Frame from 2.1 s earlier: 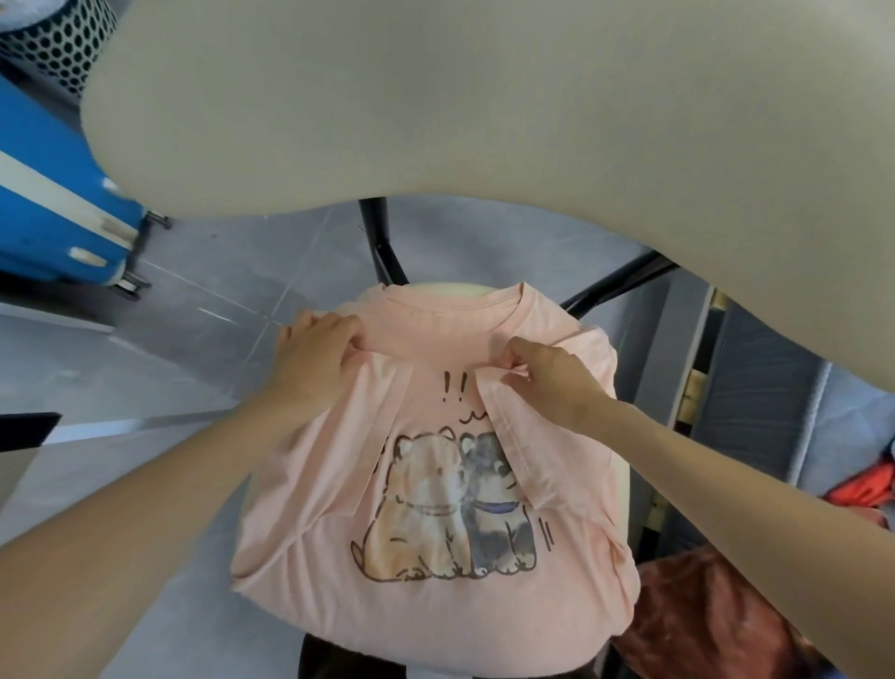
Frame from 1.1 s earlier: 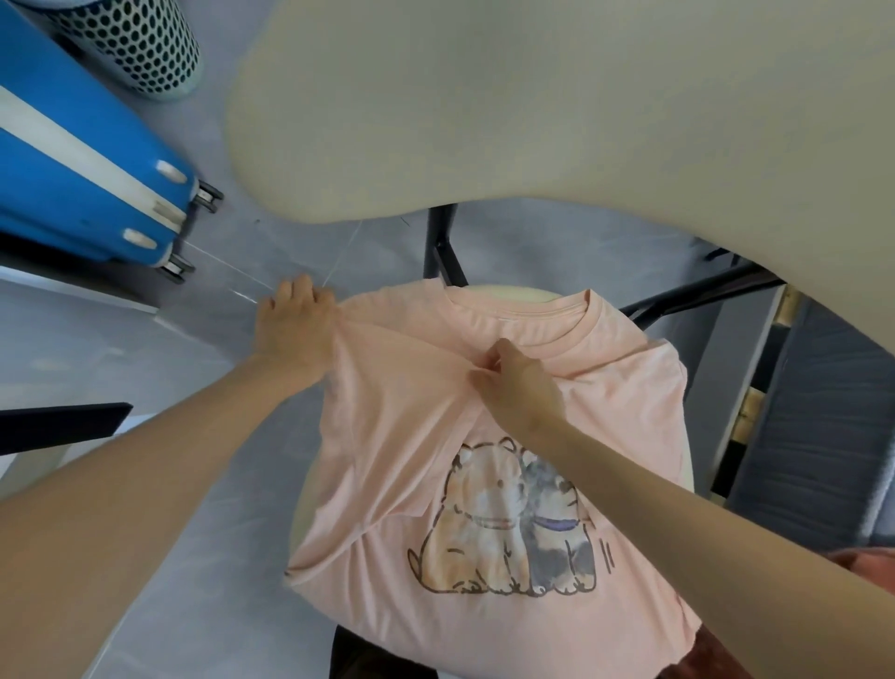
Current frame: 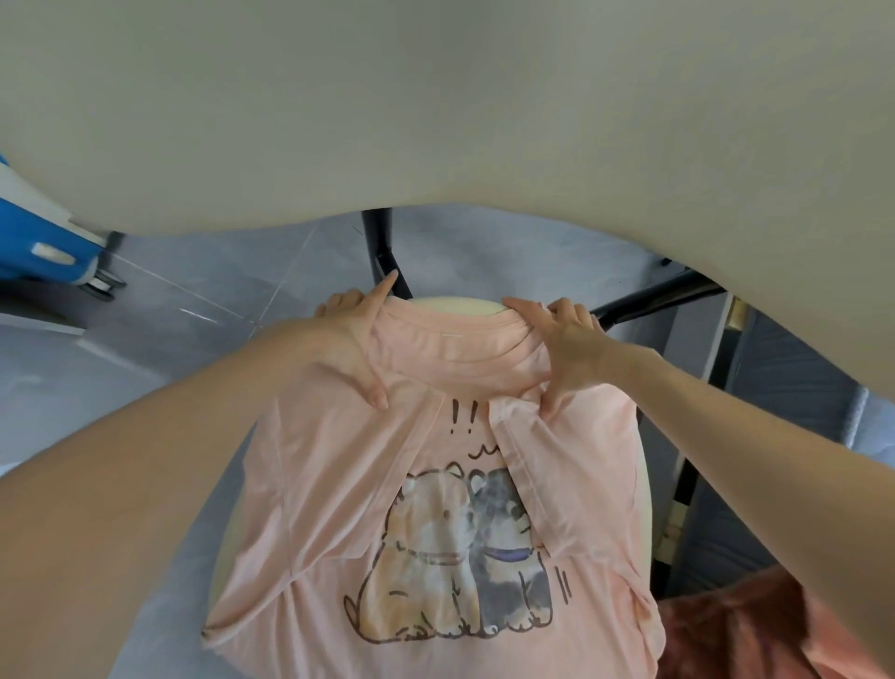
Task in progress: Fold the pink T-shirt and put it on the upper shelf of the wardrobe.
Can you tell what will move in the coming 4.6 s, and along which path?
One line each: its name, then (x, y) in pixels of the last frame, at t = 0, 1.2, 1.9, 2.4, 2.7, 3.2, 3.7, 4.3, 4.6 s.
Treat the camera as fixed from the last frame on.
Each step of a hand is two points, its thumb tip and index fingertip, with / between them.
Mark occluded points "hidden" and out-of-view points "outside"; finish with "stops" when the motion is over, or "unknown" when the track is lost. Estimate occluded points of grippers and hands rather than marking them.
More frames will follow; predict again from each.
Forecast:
pink T-shirt: (445, 511) (451, 558) (429, 629) (425, 635) (421, 624) (416, 623) (427, 603) (438, 607) (433, 602)
left hand: (386, 410)/(392, 270) (251, 339)/(301, 295) outside/(371, 627) (293, 489)/(255, 464) (240, 454)/(234, 480) (332, 500)/(337, 442) (479, 537)/(477, 471) (350, 499)/(367, 439) (307, 496)/(318, 444)
right hand: (539, 416)/(508, 295) (642, 329)/(607, 302) (576, 667)/(542, 600) (454, 555)/(449, 490) (417, 518)/(399, 456) (494, 500)/(488, 455) (584, 468)/(582, 506) (527, 496)/(536, 443) (549, 504)/(555, 472)

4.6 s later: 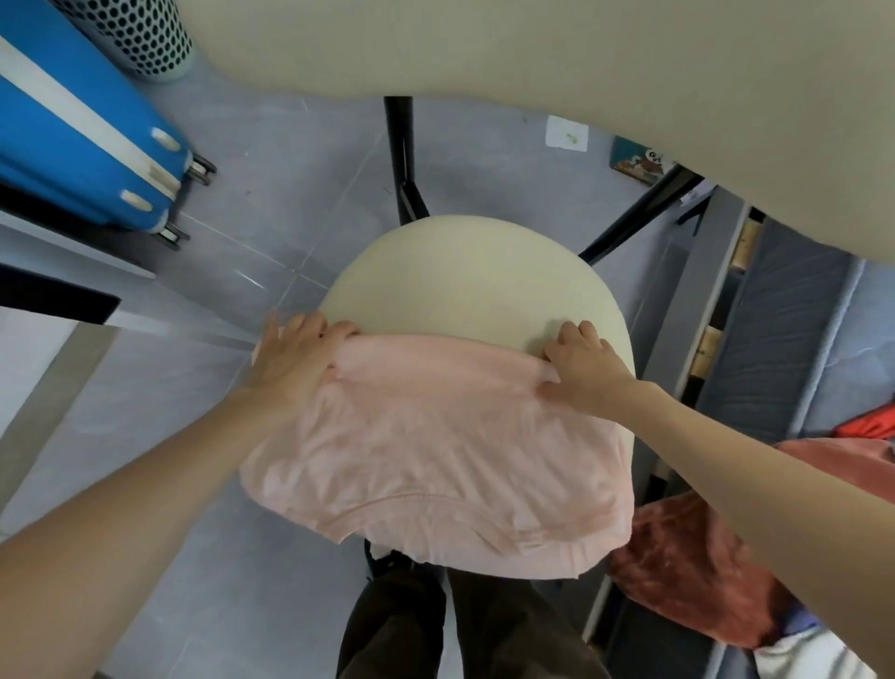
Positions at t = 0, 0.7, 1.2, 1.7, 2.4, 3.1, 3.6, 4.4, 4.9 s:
pink T-shirt: (441, 451) (458, 401) (454, 460) (455, 479) (455, 468) (461, 463) (463, 471) (489, 433) (481, 441)
left hand: (341, 360)/(351, 323) (305, 252)/(331, 219) (323, 424)/(381, 368) (333, 542)/(405, 500) (442, 439)/(443, 389) (459, 398)/(464, 362) (453, 386)/(466, 370) (449, 387)/(412, 365) (433, 386)/(414, 382)
right hand: (541, 380)/(549, 359) (649, 245)/(635, 229) (654, 423)/(637, 415) (640, 552)/(610, 503) (491, 427)/(484, 385) (536, 470)/(542, 446) (540, 525)/(564, 479) (568, 460)/(617, 448) (542, 442)/(551, 449)

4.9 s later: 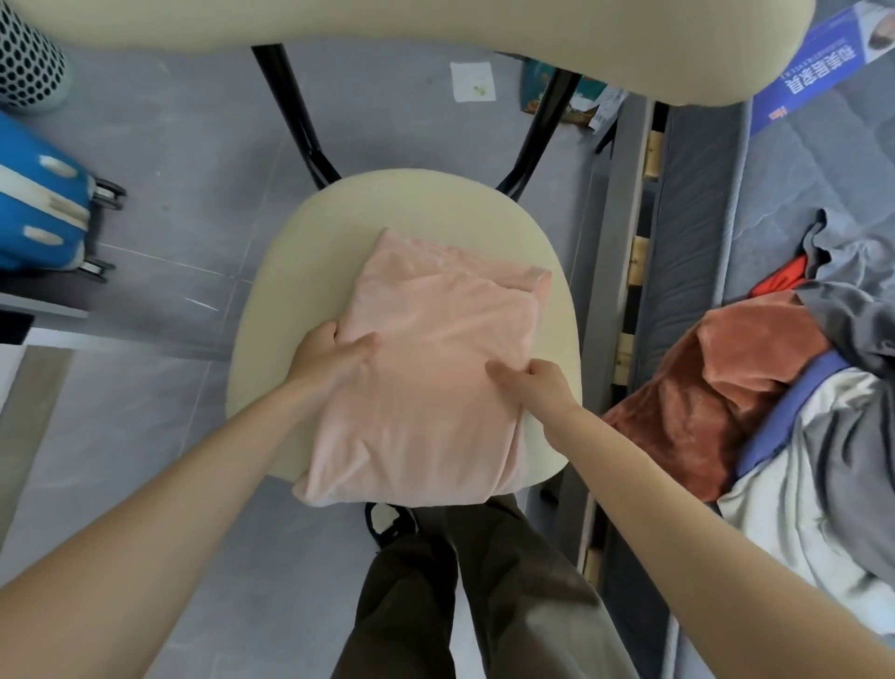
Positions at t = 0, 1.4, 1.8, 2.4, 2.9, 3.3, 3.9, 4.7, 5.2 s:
pink T-shirt: (434, 375) (391, 185) (455, 406) (460, 370) (463, 368) (460, 368) (466, 368) (309, 496) hidden
left hand: (376, 333)/(359, 337) (207, 283)/(217, 214) (377, 506)/(385, 481) (390, 343)/(376, 345) (368, 330)/(350, 297) (439, 352)/(439, 310) (402, 335)/(386, 291) (159, 502)/(141, 433) unknown
right hand: (488, 360)/(501, 368) (589, 279)/(590, 246) (550, 511)/(529, 485) (533, 332)/(563, 329) (560, 358)/(586, 331) (477, 355)/(488, 313) (499, 365)/(551, 344) (395, 430)/(425, 341) unknown

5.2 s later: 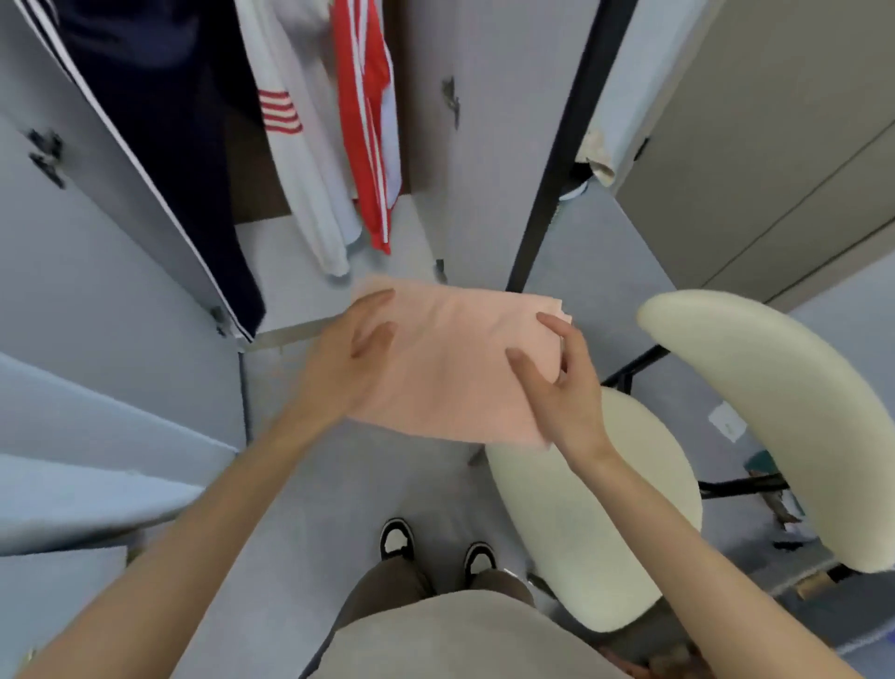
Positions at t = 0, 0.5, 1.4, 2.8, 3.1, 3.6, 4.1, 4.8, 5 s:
pink T-shirt: (454, 364) outside hidden outside outside outside outside stops
left hand: (389, 321)/(391, 288) outside unknown
right hand: (514, 351)/(538, 320) outside unknown

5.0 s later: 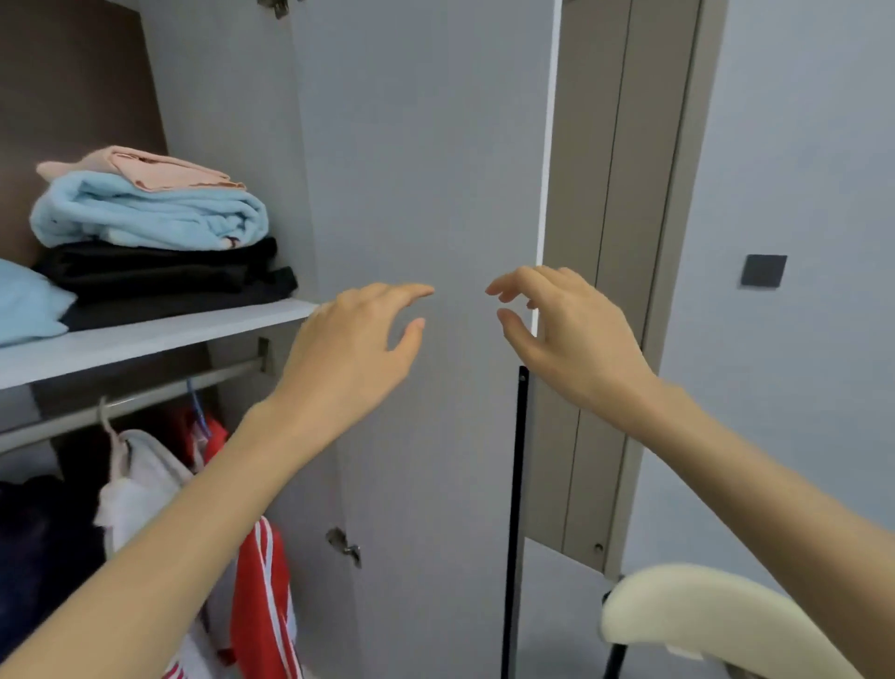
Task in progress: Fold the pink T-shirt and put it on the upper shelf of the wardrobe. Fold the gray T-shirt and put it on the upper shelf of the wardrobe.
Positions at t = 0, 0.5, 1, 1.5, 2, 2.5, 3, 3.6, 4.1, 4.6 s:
left hand: (419, 314)/(433, 278) (691, 594)/(704, 547) outside outside outside outside outside outside outside (841, 598)/(859, 627)
right hand: (505, 308)/(491, 288) (813, 642)/(793, 604) outside outside outside outside outside outside outside outside

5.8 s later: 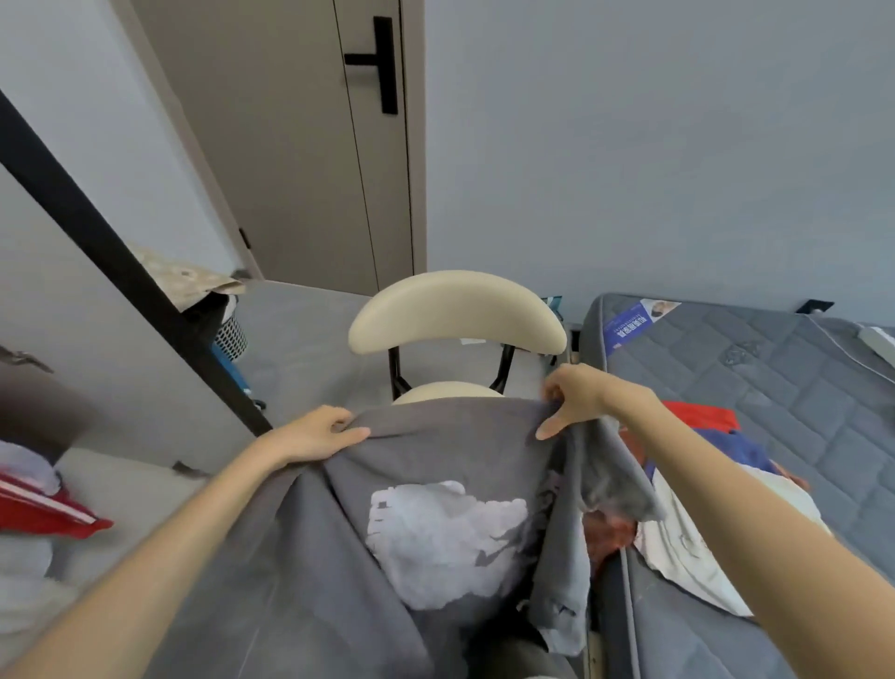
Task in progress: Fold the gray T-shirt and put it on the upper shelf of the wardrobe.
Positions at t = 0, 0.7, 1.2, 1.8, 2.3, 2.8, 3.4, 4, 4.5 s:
gray T-shirt: (434, 539) (441, 418) (441, 429) (447, 445) (459, 437) (458, 435) (454, 441) stops
left hand: (370, 426)/(351, 443) (346, 380)/(347, 374) (419, 426)/(417, 416) (462, 421)/(450, 426) (470, 406)/(471, 406) (484, 409)/(484, 410) (452, 394)/(437, 405) (450, 395)/(439, 402) (448, 396)/(435, 386)
right hand: (535, 434)/(551, 413) (483, 344)/(471, 348) (490, 425)/(495, 423) (503, 454)/(512, 456) (538, 417)/(537, 417) (523, 410)/(523, 413) (509, 410)/(517, 406) (515, 409)/(520, 404) (519, 418)/(523, 409)

